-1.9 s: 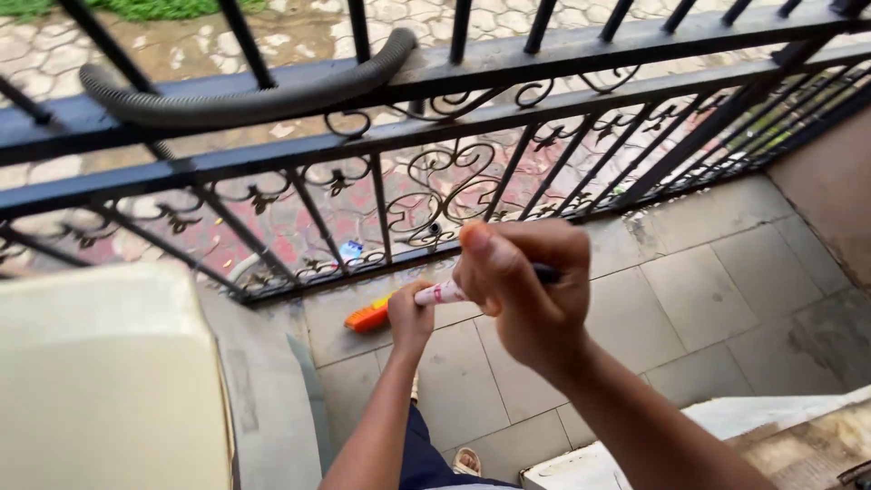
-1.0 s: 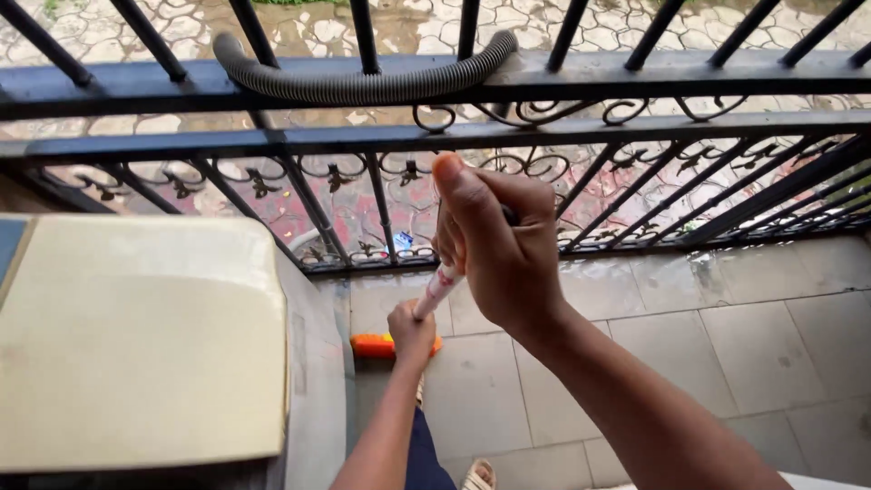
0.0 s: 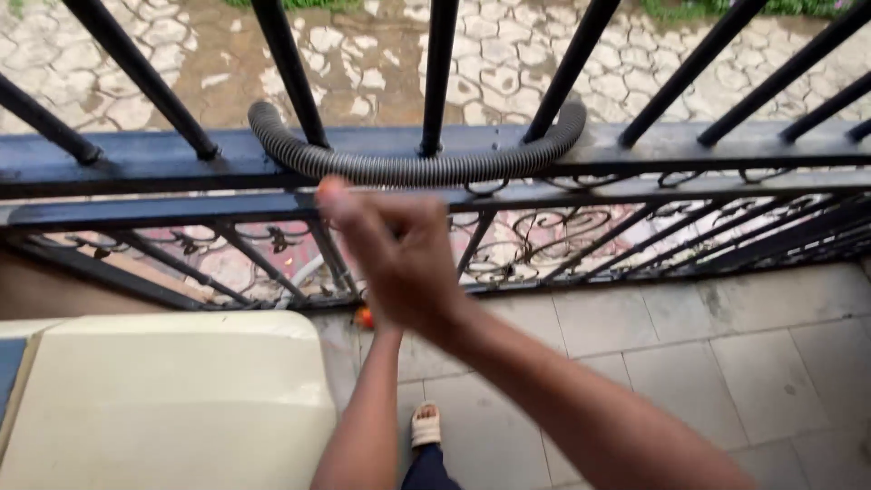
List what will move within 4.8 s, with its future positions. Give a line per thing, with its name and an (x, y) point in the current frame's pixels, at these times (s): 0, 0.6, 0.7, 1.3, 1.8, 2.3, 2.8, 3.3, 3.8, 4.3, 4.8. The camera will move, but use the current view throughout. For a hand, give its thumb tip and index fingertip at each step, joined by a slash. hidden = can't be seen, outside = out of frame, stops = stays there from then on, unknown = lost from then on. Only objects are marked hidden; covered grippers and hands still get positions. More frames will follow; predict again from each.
orange broom with floral handle: (381, 306) (415, 271) (414, 274) (415, 316) (488, 322) (616, 385) outside outside outside outside outside
left hand: (422, 286)/(412, 299) (431, 276)/(421, 286) (428, 280)/(420, 286) (433, 319)/(434, 316) (487, 326)/(486, 326) (560, 365)/(564, 362) (729, 471)/(738, 477) (858, 461)/(860, 450) outside outside outside
right hand: (346, 189)/(367, 252) (419, 162)/(433, 224) (426, 151)/(440, 222) (434, 277)/(444, 336) (572, 254)/(568, 319) outside unknown

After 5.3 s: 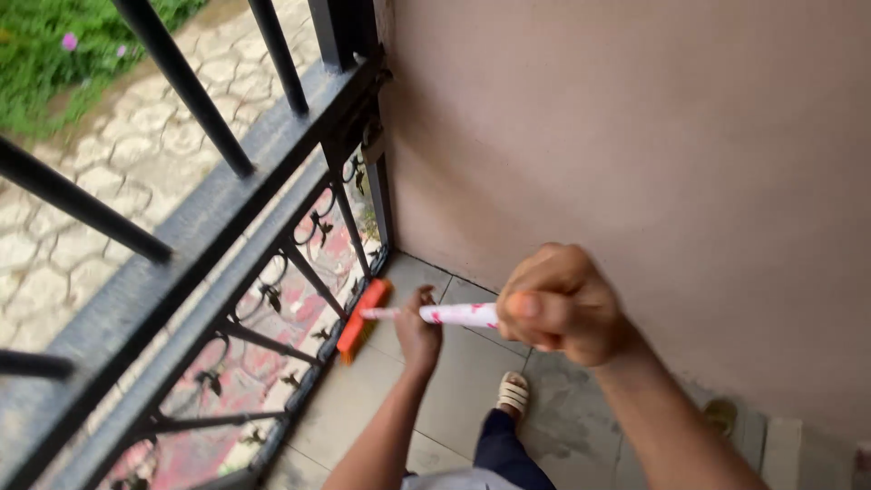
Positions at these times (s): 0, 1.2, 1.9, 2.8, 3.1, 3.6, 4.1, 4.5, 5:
orange broom with floral handle: (431, 314) (454, 157) (378, 272) (250, 455) outside outside outside outside outside
left hand: (434, 310)/(435, 294) (432, 189)/(412, 178) (360, 296)/(356, 297) (277, 431)/(264, 424) outside outside outside outside outside
right hand: (528, 306)/(569, 341) outside/(476, 24) (372, 130)/(406, 141) (29, 470)/(147, 437) outside unknown

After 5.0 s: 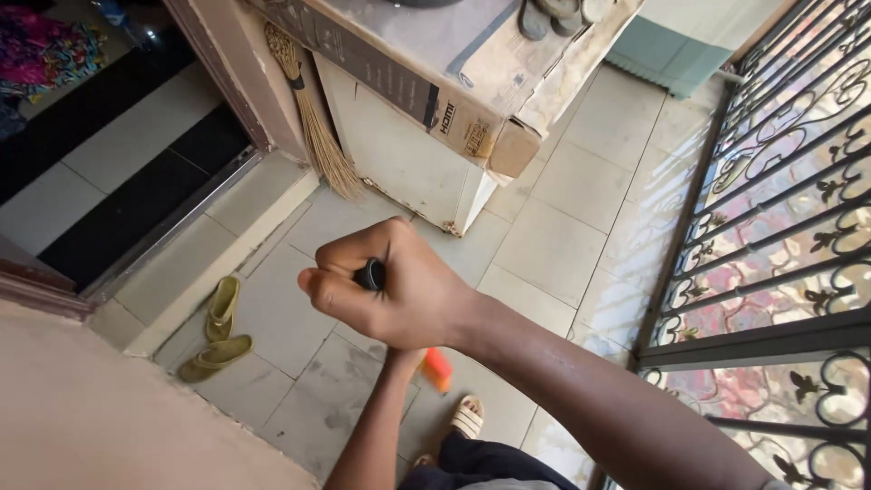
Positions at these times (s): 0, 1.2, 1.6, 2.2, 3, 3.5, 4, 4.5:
orange broom with floral handle: (408, 333) (289, 185) (342, 141) (455, 235) (533, 315) (577, 240) (523, 188) (549, 130)
left hand: (376, 291)/(376, 296) (357, 166)/(366, 167) (390, 185)/(386, 188) (478, 257)/(483, 248) (522, 328)/(518, 322) (572, 255)/(558, 253) (523, 224)/(505, 235) (553, 177)/(540, 178)
right hand: (310, 288)/(380, 305) (234, 47)/(252, 81) outside (460, 110)/(470, 147) (599, 241)/(642, 279) (623, 233)/(625, 269) (592, 65)/(598, 109) (613, 50)/(614, 87)

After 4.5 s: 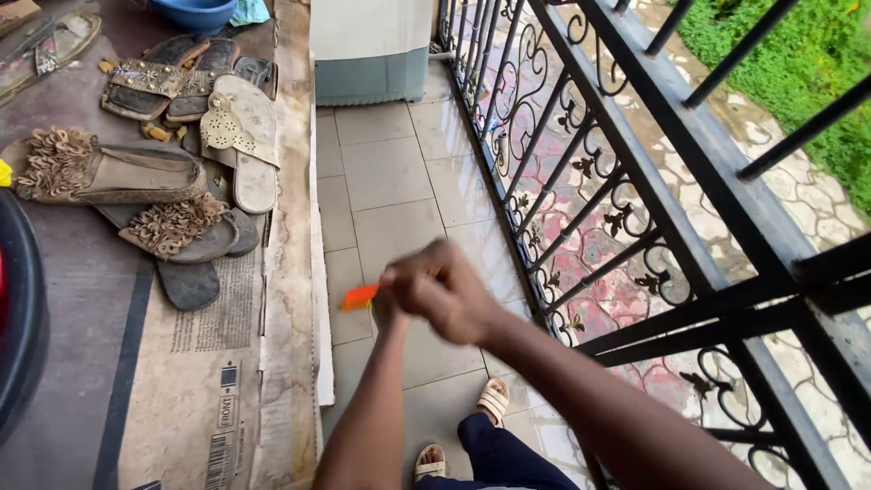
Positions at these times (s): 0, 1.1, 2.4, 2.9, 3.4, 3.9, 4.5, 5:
orange broom with floral handle: (381, 290) (470, 254) (508, 227) (514, 204) (485, 262) (410, 198) (302, 232) (306, 169)
left hand: (415, 283)/(404, 288) (456, 255)/(449, 268) (511, 256)/(505, 264) (512, 222)/(507, 229) (457, 289)/(456, 288) (410, 209)/(400, 213) (329, 264)/(335, 265) (341, 202)/(331, 194)
right hand: (393, 279)/(427, 304) (524, 161)/(565, 195) (514, 99)/(555, 123) (586, 147)/(612, 169) (535, 116)/(575, 150) (395, 129)/(443, 150) (200, 82)/(254, 108) (167, 15)/(198, 58)

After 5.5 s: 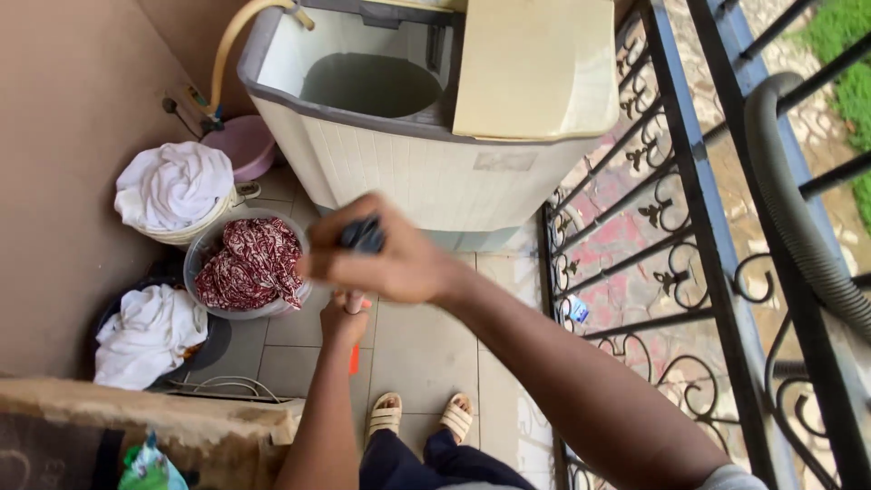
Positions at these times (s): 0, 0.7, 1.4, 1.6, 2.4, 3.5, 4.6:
orange broom with floral handle: (354, 302) (466, 167) (482, 180) (520, 165) (464, 164) (593, 196) (555, 206)
left hand: (360, 309)/(364, 302) (479, 214)/(478, 217) (503, 197)/(496, 183) (523, 214)/(521, 215) (466, 206)/(461, 206) (578, 241)/(569, 252) (531, 273)/(534, 277)
right hand: (312, 268)/(352, 281) (434, 4)/(460, 18) (452, 72)/(476, 88) (494, 34)/(508, 44) (483, 54)/(510, 70) (657, 82)/(680, 116) (599, 87)/(563, 126)

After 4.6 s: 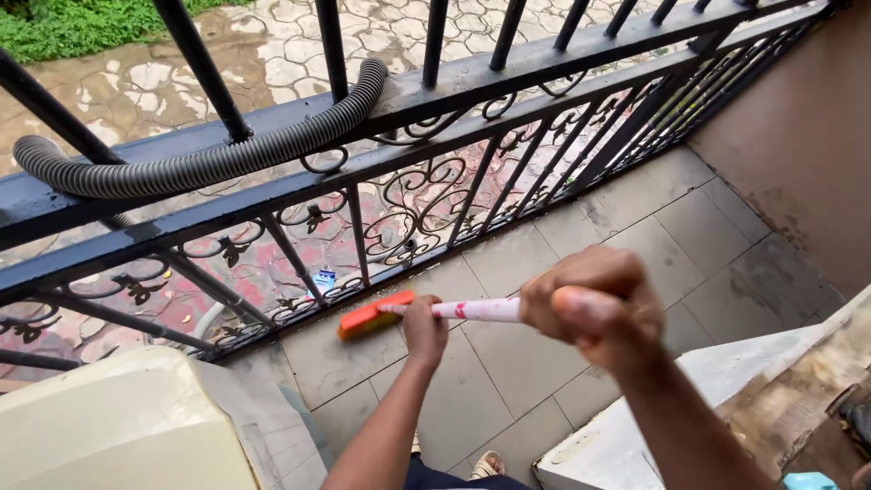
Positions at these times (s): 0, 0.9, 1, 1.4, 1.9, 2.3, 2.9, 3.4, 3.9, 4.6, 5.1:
orange broom with floral handle: (444, 310) (395, 327) (396, 337) (311, 369) (285, 294) (355, 241) (432, 323) (438, 341) (574, 354) (572, 304) (470, 244)
left hand: (439, 309)/(440, 304) (407, 324)/(411, 316) (414, 337)/(418, 327) (384, 333)/(388, 327) (371, 285)/(372, 280) (384, 235)/(382, 230) (443, 326)/(442, 322) (437, 327)/(434, 317) (530, 338)/(529, 322) (536, 293)/(526, 289) (460, 250)/(454, 249)
right hand: (574, 303)/(608, 327) (455, 316)/(509, 327) (420, 298)/(472, 322) (191, 389)/(240, 400) (251, 262)/(326, 250) (321, 225)/(383, 230) (451, 294)/(488, 315) (499, 468)/(530, 453) (771, 407)/(772, 410) (688, 300)/(680, 322) (526, 223)/(537, 240)

